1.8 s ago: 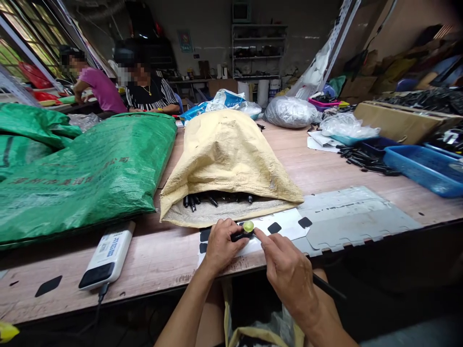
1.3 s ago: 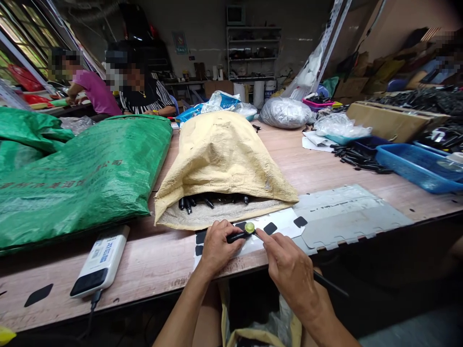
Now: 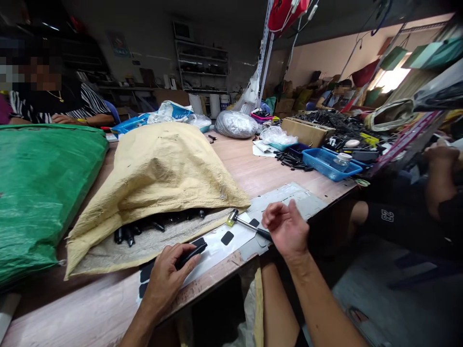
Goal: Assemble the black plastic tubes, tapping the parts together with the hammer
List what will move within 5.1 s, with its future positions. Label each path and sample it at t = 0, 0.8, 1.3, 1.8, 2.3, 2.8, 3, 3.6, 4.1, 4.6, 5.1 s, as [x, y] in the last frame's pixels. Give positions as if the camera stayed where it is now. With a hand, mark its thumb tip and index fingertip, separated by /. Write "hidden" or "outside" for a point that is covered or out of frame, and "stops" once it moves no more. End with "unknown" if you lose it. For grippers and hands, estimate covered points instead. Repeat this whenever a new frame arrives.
small hammer with yellow tip and black handle: [259, 230] [259, 230] [259, 230] [259, 230] [259, 230] [259, 230] [263, 234] [235, 268] [239, 266] [257, 255] [259, 241]
black plastic tube: [191, 254] [192, 256] [192, 259] [234, 324] hidden hidden hidden hidden hidden hidden hidden
black plastic tube: hidden hidden hidden hidden hidden [153, 231] [195, 253] [199, 255] stops
left hand: [198, 255]/[196, 249] [198, 258]/[197, 252] [197, 261]/[198, 254] [234, 332]/[236, 317] [180, 244]/[181, 252] [163, 233]/[159, 235] [198, 253]/[197, 249] [206, 255]/[204, 252] [205, 255]/[205, 250] [206, 257]/[204, 246] [206, 253]/[205, 250]
right hand: [294, 197]/[274, 211] [295, 164]/[288, 164] [234, 221]/[233, 219] [222, 239]/[218, 237] [223, 240]/[219, 240] [241, 228]/[237, 223] [250, 227]/[250, 222] [227, 261]/[213, 247] [233, 258]/[218, 244] [248, 244]/[236, 230] [247, 233]/[238, 224]

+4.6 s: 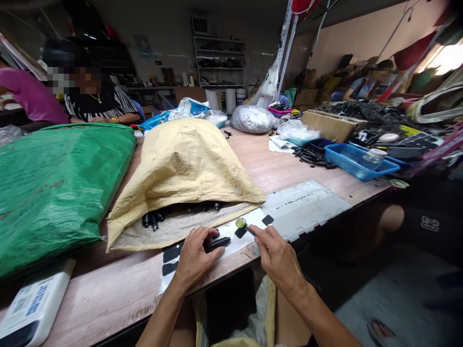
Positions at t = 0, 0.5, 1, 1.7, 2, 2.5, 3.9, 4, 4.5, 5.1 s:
small hammer with yellow tip and black handle: [270, 251] [273, 237] [269, 231] stops
black plastic tube: [217, 243] [215, 242] [207, 238] [209, 237] [216, 243] [222, 232] [226, 237] [231, 236] [236, 273] hidden
left hand: [220, 247]/[218, 237] [220, 244]/[219, 241] [210, 233]/[215, 240] [206, 228]/[220, 238] [213, 233]/[224, 242] [225, 228]/[227, 233] [230, 233]/[232, 242] [234, 230]/[236, 241] [239, 275]/[239, 283] [231, 318]/[233, 308]
right hand: [261, 239]/[250, 225] [260, 229]/[251, 219] [257, 224]/[250, 216] [256, 224]/[250, 216] [256, 224]/[250, 216] [240, 224]/[237, 214] [231, 226]/[228, 225] [235, 223]/[232, 222] [244, 236]/[236, 227] [246, 224]/[245, 223]

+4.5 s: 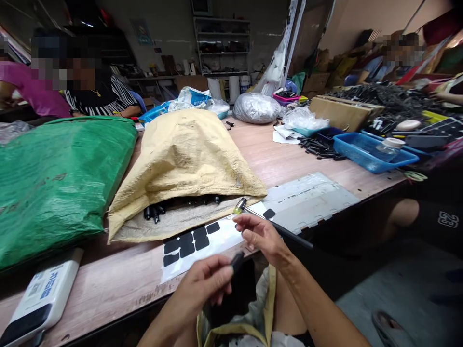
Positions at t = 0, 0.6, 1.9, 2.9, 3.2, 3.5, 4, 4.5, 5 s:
small hammer with yellow tip and black handle: [273, 225] [273, 223] [273, 225] [273, 226] [250, 250] [245, 257] [256, 248] [270, 222] [270, 222]
black plastic tube: hidden hidden [158, 213] [215, 236] [215, 237] [211, 238] [214, 237] [211, 235] [210, 234]
left hand: [237, 270]/[237, 276] [231, 306]/[234, 296] [167, 214]/[157, 210] [220, 238]/[218, 233] [219, 240]/[218, 234] [218, 240]/[216, 238] [217, 240]/[217, 235] [216, 238]/[214, 233] [216, 237]/[213, 231]
right hand: [242, 231]/[235, 221] [247, 217]/[246, 216] [248, 218]/[248, 219] [256, 216]/[256, 215] [242, 237]/[230, 225] [237, 245]/[221, 232] [245, 236]/[233, 223] [255, 214]/[249, 207] [214, 240]/[214, 227]

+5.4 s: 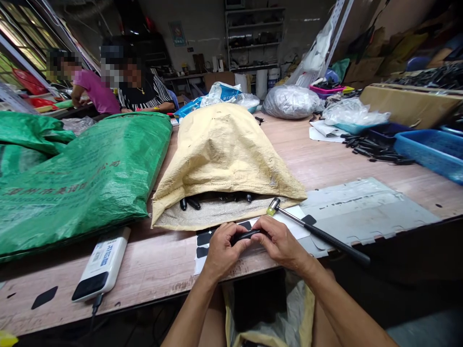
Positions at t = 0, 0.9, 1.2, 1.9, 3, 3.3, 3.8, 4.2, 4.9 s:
small hammer with yellow tip and black handle: [314, 229] [313, 232] [315, 231] [317, 232] [301, 241] [285, 260] [290, 260] [314, 236] [316, 232]
black plastic tube: [245, 235] [246, 237] [273, 306] hidden hidden hidden hidden hidden hidden
left hand: [250, 239]/[248, 235] [254, 245]/[254, 242] [277, 314]/[276, 306] [190, 207]/[199, 202] [246, 238]/[246, 232] [247, 238]/[245, 237] [245, 238]/[247, 232] [243, 240]/[243, 233] [245, 241]/[243, 234]
right hand: [254, 235]/[254, 235] [286, 211]/[289, 213] [286, 210]/[290, 214] [286, 211]/[290, 214] [281, 228]/[275, 221] [269, 246]/[254, 230] [275, 242]/[261, 228] [292, 218]/[286, 208] [292, 216]/[289, 208]

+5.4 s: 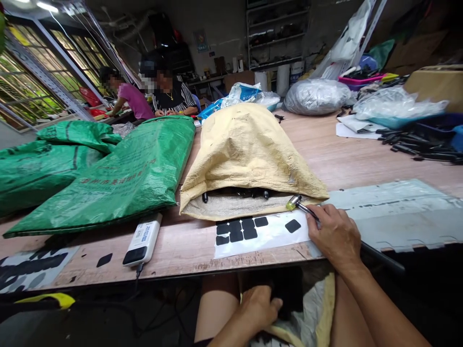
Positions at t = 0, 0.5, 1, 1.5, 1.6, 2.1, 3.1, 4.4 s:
small hammer with yellow tip and black handle: [339, 232] [338, 229] [335, 227] [339, 231] [339, 230] [299, 252] [343, 234] [343, 232]
black plastic tube: hidden hidden [214, 198] [257, 222] [258, 221] [254, 226] [259, 226] hidden
left hand: [282, 311]/[278, 304] [218, 195]/[213, 196] [220, 200]/[214, 195] [260, 228]/[259, 220] [260, 228]/[259, 222] [262, 231]/[259, 226] [255, 231]/[258, 225] unknown
right hand: [312, 215]/[310, 207] [312, 215]/[309, 207] [311, 214]/[308, 208] [311, 214]/[309, 207] [312, 214]/[309, 208] [280, 235]/[268, 222] [315, 214]/[309, 206] [314, 214]/[312, 207]

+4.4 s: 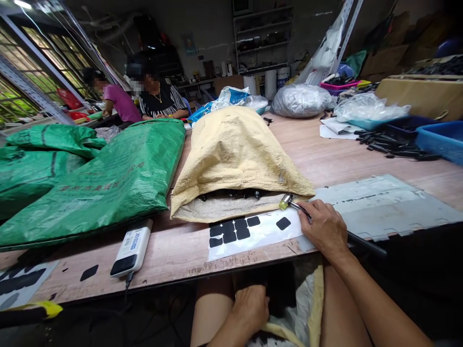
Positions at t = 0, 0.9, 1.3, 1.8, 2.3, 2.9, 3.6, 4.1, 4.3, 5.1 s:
small hammer with yellow tip and black handle: [328, 226] [327, 224] [327, 225] [320, 229] [285, 250] [310, 237] [325, 223] [325, 224] [325, 224] [321, 222]
black plastic tube: hidden [208, 199] [249, 226] [250, 226] [244, 228] [250, 228] [250, 225] [243, 222] [235, 222] [235, 225]
right hand: [301, 211]/[299, 204] [301, 211]/[299, 204] [301, 211]/[299, 204] [295, 213]/[288, 201] [267, 235]/[254, 222] [286, 219]/[279, 208] [300, 210]/[296, 203] [299, 211]/[296, 203] [299, 210]/[296, 203] [261, 221]/[263, 214]

